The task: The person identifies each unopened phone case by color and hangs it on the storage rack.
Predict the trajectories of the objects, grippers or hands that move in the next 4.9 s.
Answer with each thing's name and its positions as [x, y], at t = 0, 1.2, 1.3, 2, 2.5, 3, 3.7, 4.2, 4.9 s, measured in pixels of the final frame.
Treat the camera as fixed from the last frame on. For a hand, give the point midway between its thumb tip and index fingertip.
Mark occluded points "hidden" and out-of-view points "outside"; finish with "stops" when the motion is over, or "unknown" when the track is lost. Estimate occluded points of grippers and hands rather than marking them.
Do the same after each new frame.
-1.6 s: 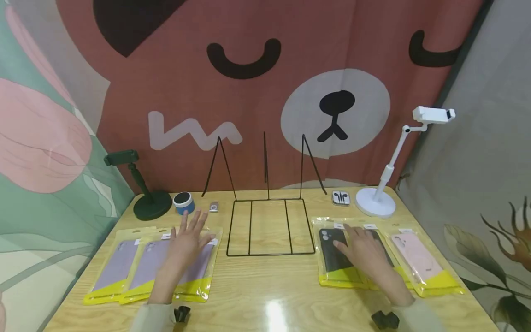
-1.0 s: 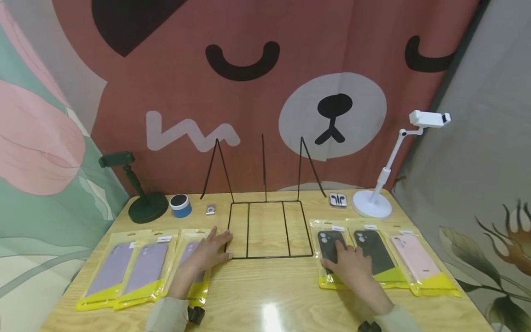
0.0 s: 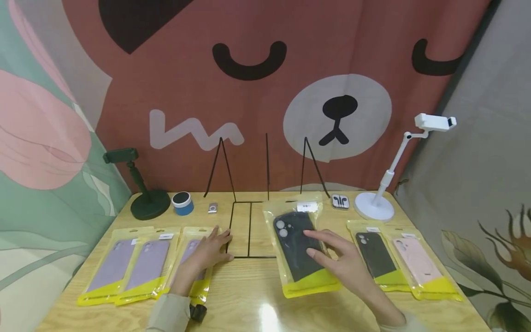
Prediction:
black phone case in yellow packet: [299, 246] [267, 180] [267, 174] [264, 167] stops
black phone case in yellow packet: [376, 255] [376, 255] [376, 255] [376, 255] [368, 255] [366, 255] [354, 262] [302, 245] [277, 228]
right hand: [310, 241] [278, 180] [278, 176] [363, 235] [366, 248] [366, 247] [354, 252] [309, 241] [284, 226]

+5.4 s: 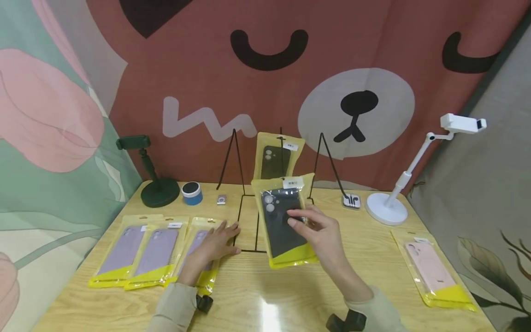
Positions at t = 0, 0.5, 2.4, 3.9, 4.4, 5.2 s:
black phone case in yellow packet: [285, 221] [283, 205] [280, 178] stops
pink phone case in yellow packet: [431, 267] [431, 267] [428, 268] [362, 244] [360, 251] [332, 195]
right hand: [293, 218] [289, 201] [431, 266] [380, 250] [377, 257] [346, 199]

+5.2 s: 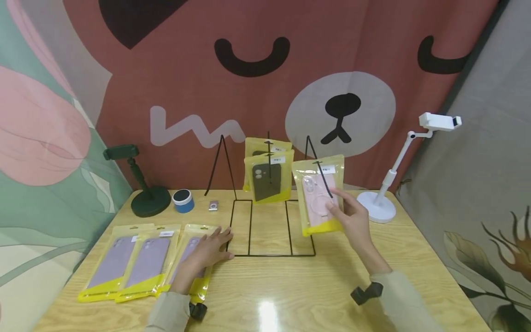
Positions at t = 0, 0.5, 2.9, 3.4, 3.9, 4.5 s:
pink phone case in yellow packet: [319, 196] [313, 178] stops
purple phone case in yellow packet: [113, 262] [113, 262] [113, 262] [115, 261] [115, 258] [110, 222]
right hand: [334, 199] [329, 190] [309, 244] unknown

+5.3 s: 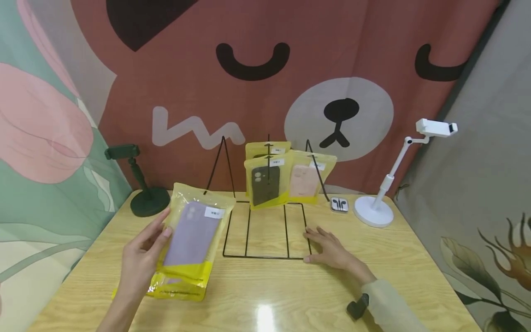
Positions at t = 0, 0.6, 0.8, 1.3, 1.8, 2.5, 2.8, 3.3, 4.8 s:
purple phone case in yellow packet: [193, 237] [211, 199] [217, 188] [221, 180] [224, 169] stops
purple phone case in yellow packet: [146, 261] [146, 261] [146, 261] [146, 261] [146, 261] [147, 261] [144, 263] [137, 247] [202, 224]
left hand: [169, 222] [189, 189] [196, 179] [200, 171] [187, 199] [152, 254] [147, 248] [132, 231] [196, 218]

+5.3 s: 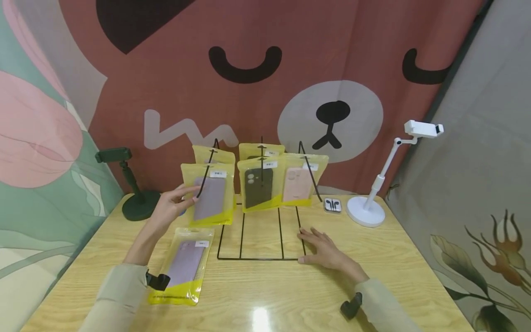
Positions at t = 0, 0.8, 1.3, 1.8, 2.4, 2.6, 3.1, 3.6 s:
purple phone case in yellow packet: [184, 265] [185, 264] [182, 262] [168, 260] [143, 251] [131, 240] [179, 243] hidden
left hand: [201, 194] [201, 254] [187, 256] [171, 253] [137, 240] [122, 236] [165, 241] unknown

